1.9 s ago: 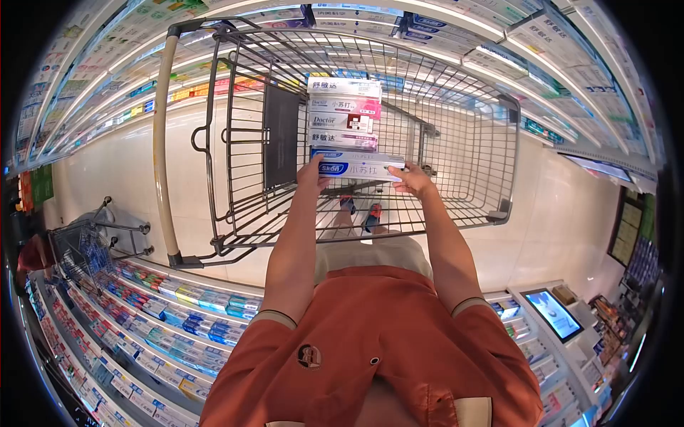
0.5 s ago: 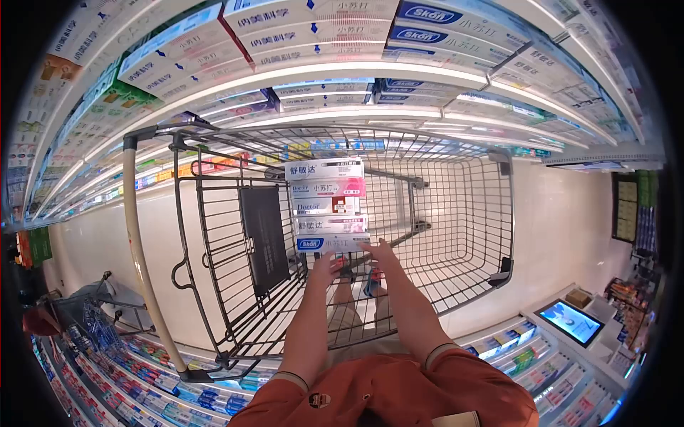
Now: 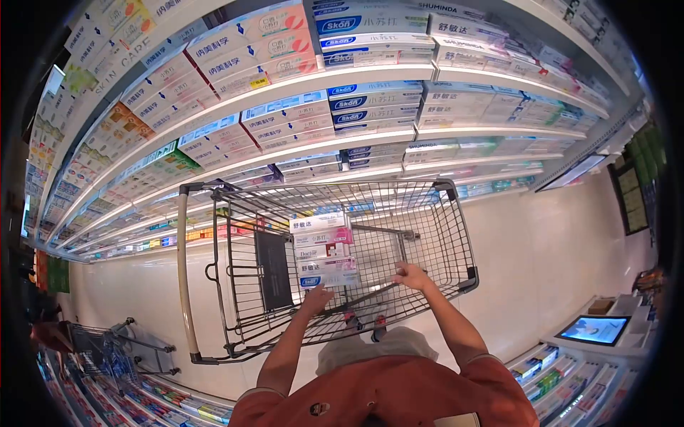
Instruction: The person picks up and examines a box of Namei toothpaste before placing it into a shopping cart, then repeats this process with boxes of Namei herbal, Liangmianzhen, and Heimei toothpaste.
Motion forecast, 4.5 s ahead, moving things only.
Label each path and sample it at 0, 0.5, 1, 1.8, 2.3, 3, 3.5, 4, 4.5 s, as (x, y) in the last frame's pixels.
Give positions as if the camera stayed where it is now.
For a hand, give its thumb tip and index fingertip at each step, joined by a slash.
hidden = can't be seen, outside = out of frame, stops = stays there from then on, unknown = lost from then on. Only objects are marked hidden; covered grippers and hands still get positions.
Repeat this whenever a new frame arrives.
metal shopping cart: (337, 262) (336, 255) (329, 257) (305, 263) (289, 261) stops
left hand: (332, 293)/(323, 285) (308, 326)/(292, 309) (279, 327)/(265, 319) (243, 329)/(237, 322) (228, 324)/(224, 319) (230, 324)/(226, 322) (247, 303)/(241, 293) (275, 289)/(267, 278) (281, 289)/(273, 278)
right hand: (392, 279)/(397, 265) (415, 304)/(418, 298) (410, 297)/(415, 297) (372, 307)/(379, 309) (352, 304)/(360, 305) (353, 299)/(360, 298) (329, 108)/(343, 76) (300, 18)/outside (302, 23)/(316, 2)

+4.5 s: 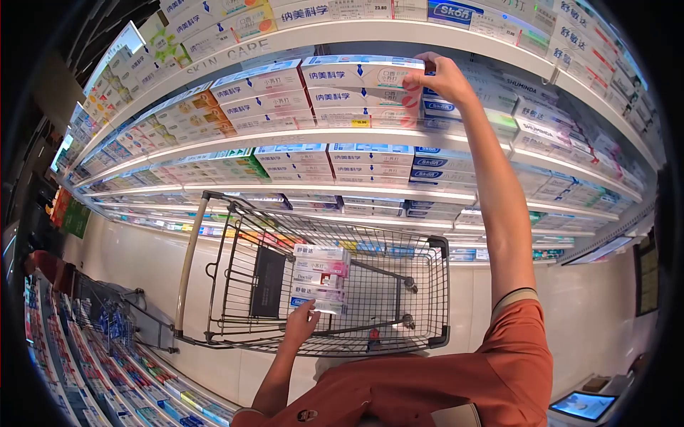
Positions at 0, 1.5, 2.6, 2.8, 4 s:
white and pink Namei toothpaste box: (363, 75) (325, 274) (317, 278) (309, 272) (313, 271)
left hand: (318, 314)/(313, 302) (271, 268)/(281, 256) (270, 271)/(277, 261) (262, 263)/(272, 258) (267, 268)/(276, 256)
right hand: (407, 81)/(419, 59) (373, 275)/(380, 259) (358, 284)/(371, 266) (351, 295)/(364, 268) (357, 287)/(368, 266)

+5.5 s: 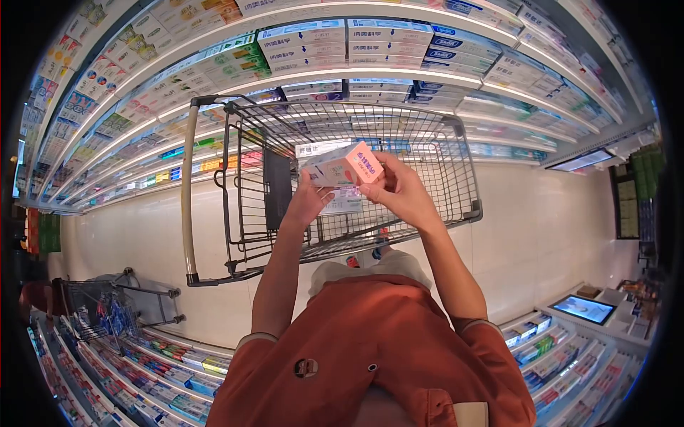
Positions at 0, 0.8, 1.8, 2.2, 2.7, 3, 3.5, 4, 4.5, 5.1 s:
white and pink Namei toothpaste box: (340, 167) (344, 205) (338, 226) stops
white and pink Namei toothpaste box: outside outside outside outside outside outside outside outside (410, 44) (380, 103)
left hand: (302, 170)/(323, 169) (315, 196)/(318, 205) (318, 222)/(316, 227) (321, 222)/(316, 227) (321, 217)/(314, 225) (335, 206)/(328, 212) (340, 203)/(332, 204) (346, 178)/(342, 175) (369, 81)/(344, 54) (319, 118)/(315, 93)
right hand: (363, 188)/(367, 159) (372, 203)/(377, 204) (356, 226)/(360, 227) (356, 224)/(359, 224) (376, 208)/(382, 205) (390, 135)/(389, 127) outside outside (446, 55)/(438, 24) (446, 123)/(452, 75)

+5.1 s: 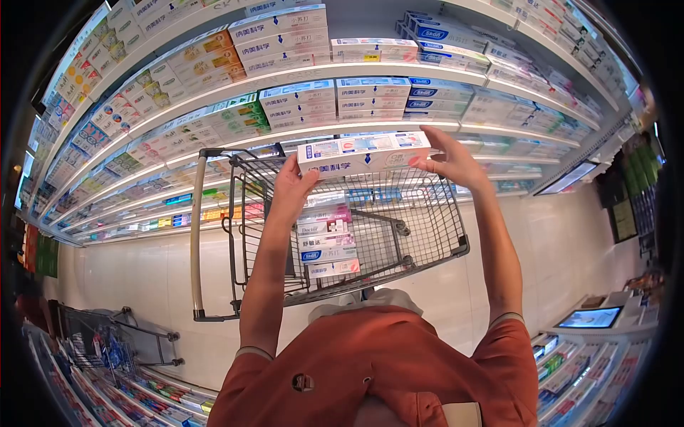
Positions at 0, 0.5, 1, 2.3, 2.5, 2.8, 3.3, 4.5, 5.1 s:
white and pink Namei toothpaste box: (364, 156) (356, 160) (360, 166) (364, 181) (362, 178) (359, 173) (370, 169) (340, 192) (340, 206)
left hand: (315, 171)/(311, 151) (296, 170)/(307, 162) (297, 173)/(299, 158) (307, 182)/(312, 174) (306, 183)/(311, 173) (302, 181)/(309, 172) (317, 183)/(320, 168) (298, 200)/(302, 197) (306, 211)/(303, 211)
right hand: (418, 167)/(422, 126) (415, 162)/(407, 158) (414, 185)/(417, 152) (419, 174)/(409, 169) (419, 172)/(408, 169) (419, 171)/(407, 165) (423, 165)/(408, 166) (376, 209)/(383, 169) (375, 198)/(379, 192)

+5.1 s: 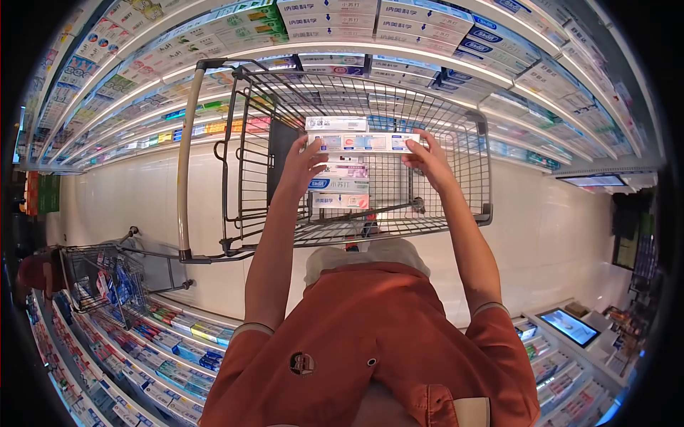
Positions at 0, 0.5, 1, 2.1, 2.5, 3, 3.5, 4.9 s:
white and pink Namei toothpaste box: (363, 143) (358, 185) (351, 206) (342, 201) stops
white Namei baking soda toothpaste box: outside outside outside outside outside outside outside (420, 37)
left hand: (319, 142)/(316, 139) (328, 180)/(327, 186) (325, 198)/(325, 204) (332, 190)/(330, 200) (344, 186)/(338, 194) (347, 205)/(340, 196) (340, 199)/(332, 190) (330, 85)/(315, 61)
right hand: (409, 141)/(412, 133) (385, 173)/(385, 181) (373, 199)/(372, 207) (391, 177)/(393, 183) (431, 169)/(431, 172) (450, 19)/(450, 8) outside (501, 67)/(498, 48)

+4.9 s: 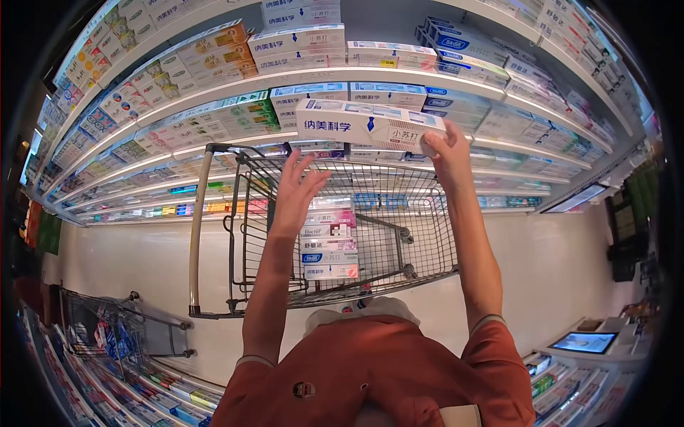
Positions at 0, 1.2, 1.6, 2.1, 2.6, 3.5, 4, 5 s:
white Namei baking soda toothpaste box: (371, 126) (413, 186) (427, 182) (433, 187) (433, 190) (421, 194) (412, 191) (391, 188)
left hand: (312, 171)/(301, 152) (363, 189)/(353, 168) (378, 186)/(367, 170) (390, 194)/(381, 179) (388, 182)/(390, 181) (374, 190)/(372, 181) (359, 186)/(359, 173) (341, 194)/(347, 183)
right hand: (428, 135)/(429, 119) (461, 189)/(458, 174) (473, 200)/(470, 170) (479, 190)/(470, 177) (478, 186)/(465, 181) (468, 191)/(457, 189) (464, 192)/(457, 183) (451, 202)/(440, 181)

